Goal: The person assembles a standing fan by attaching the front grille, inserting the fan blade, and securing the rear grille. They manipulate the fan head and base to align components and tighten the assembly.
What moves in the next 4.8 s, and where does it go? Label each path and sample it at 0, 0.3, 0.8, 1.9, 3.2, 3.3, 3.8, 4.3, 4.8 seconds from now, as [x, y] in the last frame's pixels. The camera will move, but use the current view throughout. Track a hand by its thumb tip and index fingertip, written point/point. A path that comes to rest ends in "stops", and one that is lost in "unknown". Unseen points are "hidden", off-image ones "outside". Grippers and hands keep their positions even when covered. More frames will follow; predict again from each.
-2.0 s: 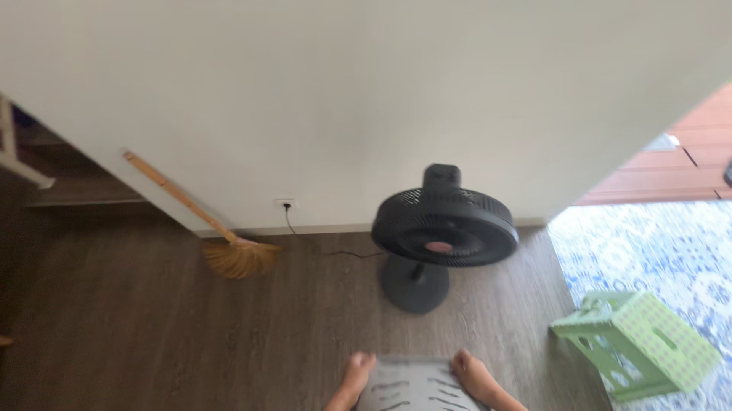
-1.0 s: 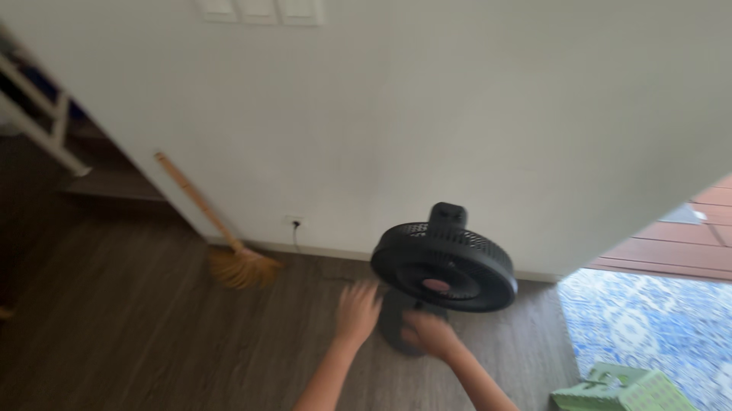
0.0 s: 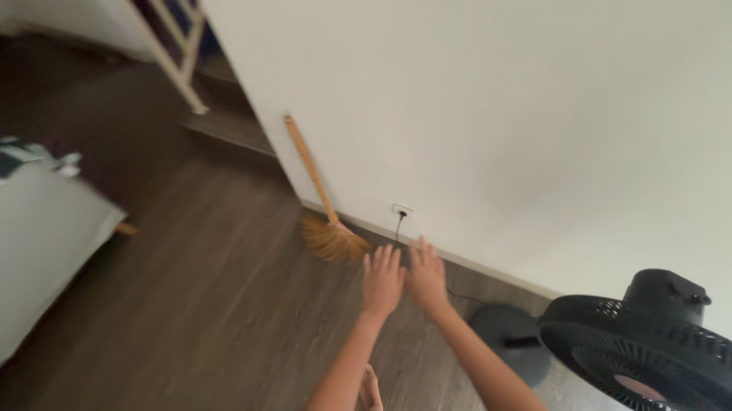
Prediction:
black power plug with cord: [403, 215] [403, 215] [403, 215] [403, 215] [403, 215] [403, 215] [403, 253] [371, 271] [480, 381]
left hand: [403, 269]/[395, 250] [389, 268]/[392, 255] [380, 280]/[382, 266] [655, 399]/[681, 382] [422, 263]/[422, 254] [404, 267]/[405, 262] [388, 260]/[390, 250] [382, 264]/[383, 256] [420, 348]/[424, 342]
right hand: [404, 270]/[413, 242] [394, 269]/[399, 254] [406, 257]/[409, 257] [656, 406]/[678, 402] [428, 259]/[431, 255] [411, 265]/[415, 262] [399, 251]/[402, 262] [376, 274]/[374, 280] [467, 359]/[469, 370]

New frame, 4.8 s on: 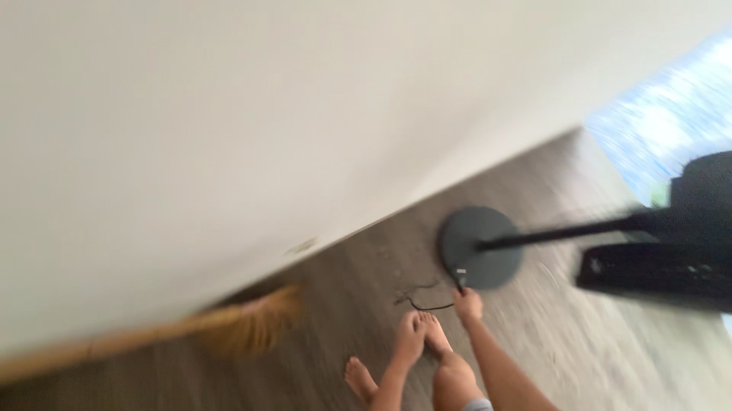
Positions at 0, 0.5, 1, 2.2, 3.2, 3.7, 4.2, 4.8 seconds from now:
black standing fan: [652, 234] [652, 234] [652, 234] outside outside stops
round black front grille: [654, 291] [654, 291] [654, 291] outside outside outside outside outside
black power plug with cord: [461, 279] [671, 359] stops
left hand: [419, 319]/[413, 308] [476, 284]/[476, 275] [576, 222]/[529, 201] [648, 165]/[587, 177] outside [711, 171]/[681, 149] [529, 302]/[510, 302] [653, 407]/[640, 355]
right hand: [451, 283]/[458, 287] [595, 324]/[587, 318] outside/[731, 296] outside outside outside outside outside

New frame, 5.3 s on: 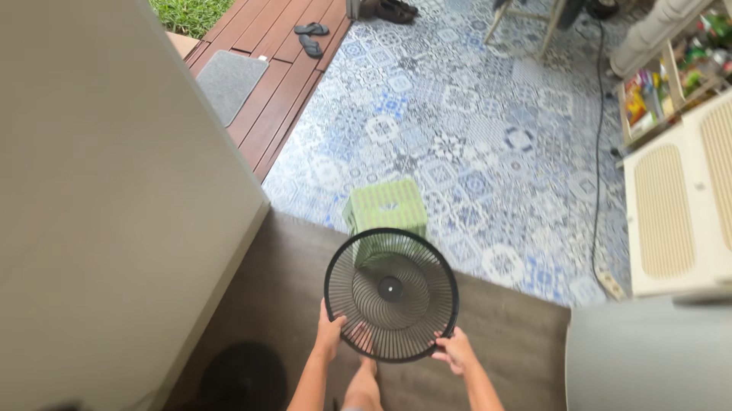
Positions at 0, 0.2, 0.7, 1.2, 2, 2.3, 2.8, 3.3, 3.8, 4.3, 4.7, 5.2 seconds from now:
black standing fan: [242, 379] [242, 379] [242, 379] [242, 379] [221, 395] [224, 376] [277, 350] [336, 306] [262, 249] [252, 226] stops
round black front grille: [391, 293] [396, 247] [389, 190] [373, 190] stops
small black blade cap: [255, 256] [255, 256] [255, 256] [255, 256] [255, 256] [255, 256] [255, 256] [255, 256] [255, 256] [255, 256] [274, 258] [269, 253]
black fan blade: [135, 353] [135, 353] [135, 353] [135, 353] [135, 353] [135, 353] [135, 353] [135, 353] [135, 353] [135, 353] [261, 245] [256, 238]
left hand: [346, 316]/[330, 291] [358, 276]/[342, 263] [394, 247]/[382, 238] [341, 334]/[335, 334] outside outside [154, 389]/[107, 404] [283, 368]/[270, 365] [268, 264]/[230, 290] [274, 263]/[254, 271] [266, 247]/[251, 267] [258, 245]/[270, 260]
right hand: [434, 336]/[439, 318] [426, 291]/[432, 278] [410, 240]/[418, 233] [388, 220]/[395, 217] [213, 371]/[203, 348] [197, 365]/[198, 363] [234, 324]/[227, 322] [280, 281]/[272, 282] [310, 217]/[307, 220] [275, 234]/[276, 259] [274, 238]/[275, 260] [272, 235]/[274, 251]

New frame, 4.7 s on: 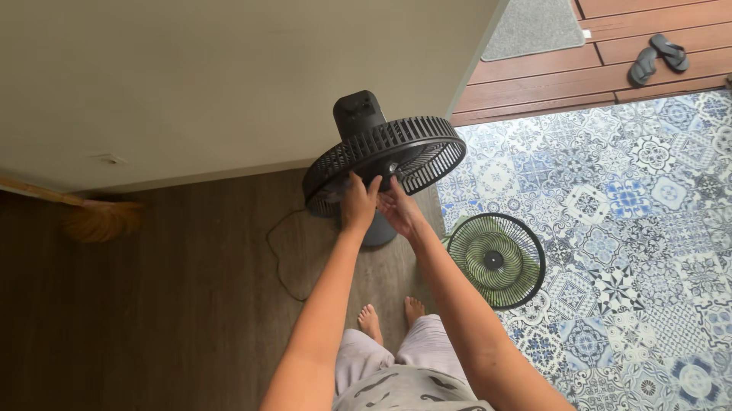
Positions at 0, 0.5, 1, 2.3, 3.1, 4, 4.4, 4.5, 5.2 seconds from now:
small black blade cap: [388, 180] [390, 172] [403, 174] [405, 182] [399, 185] [406, 186] [398, 191] [398, 194] [473, 261]
black fan blade: [380, 174] [384, 166] [394, 165] [393, 174] [389, 178] [390, 176] [390, 177] [391, 178] [384, 179]
left hand: [380, 179]/[359, 174] [379, 171]/[373, 186] [382, 177]/[377, 183] [376, 186]/[371, 211] [372, 186]/[369, 202] [371, 187]/[371, 201] [372, 187]/[373, 205] [372, 188]/[374, 203] [376, 196]/[353, 184]
right hand: [396, 179]/[378, 188] [399, 176]/[387, 183] [416, 171]/[402, 179] [418, 184]/[411, 188] [414, 188]/[402, 194] [407, 185]/[409, 187] [410, 186]/[404, 188] [409, 188]/[401, 188] [478, 256]/[476, 258]

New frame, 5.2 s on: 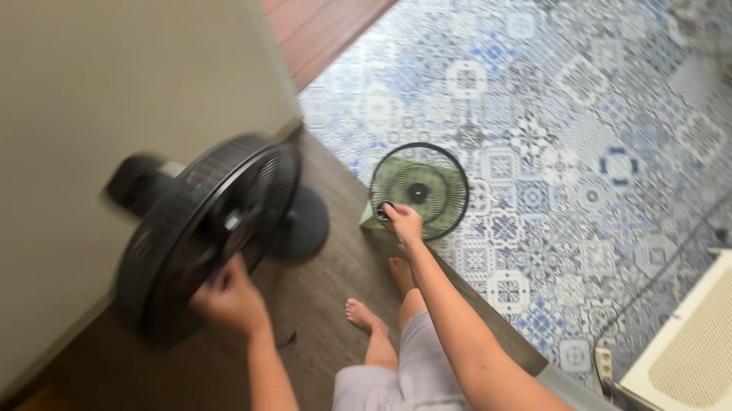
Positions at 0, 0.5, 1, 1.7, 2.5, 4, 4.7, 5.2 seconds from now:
small black blade cap: [385, 212] [419, 204] [420, 196] [421, 183] stops
black fan blade: [226, 228] hidden hidden [255, 220] [262, 216] [262, 212] [270, 218] [381, 212]
left hand: [233, 252]/[198, 261] [415, 215]/[412, 204] [373, 229]/[366, 220] [270, 249]/[228, 254] [276, 228]/[255, 230] [240, 184]/[216, 164] [244, 182]/[226, 166] [349, 218]/[334, 197]
right hand: [385, 204]/[387, 206] [422, 201]/[427, 203] [405, 185]/[410, 188] [274, 222]/[265, 175] [278, 219]/[271, 185] [268, 184]/[244, 193] [283, 189]/[271, 193] [374, 218]/[394, 196]

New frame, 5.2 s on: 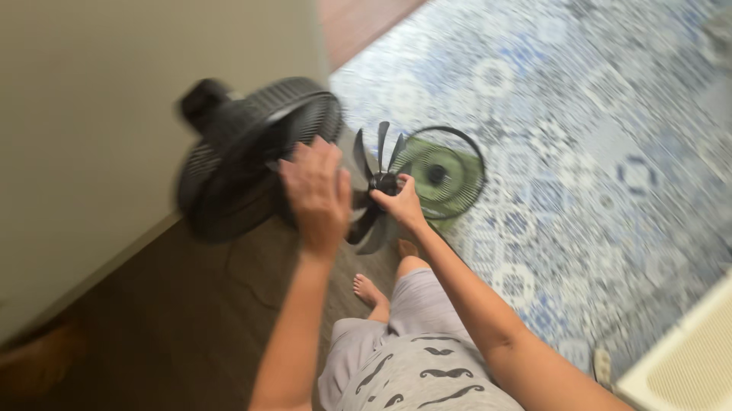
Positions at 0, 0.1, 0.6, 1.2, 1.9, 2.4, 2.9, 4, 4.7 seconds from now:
black fan blade: [383, 186] [409, 192] [431, 194] [428, 178] stops
left hand: [347, 174]/[335, 151] [395, 199]/[391, 180] [437, 209]/[428, 218] [417, 205]/[415, 206] [352, 205]/[354, 210] [275, 214]/[282, 215] [256, 172]/[233, 145] [246, 148]/[236, 118] [246, 150]/[233, 118]
right hand: [376, 191]/[399, 175] [396, 199]/[423, 183] [419, 213]/[437, 187] [419, 195]/[429, 169] [372, 175]/[371, 183] [297, 163]/[298, 168] [275, 153]/[276, 166] [268, 156]/[283, 145] [274, 156]/[284, 146]

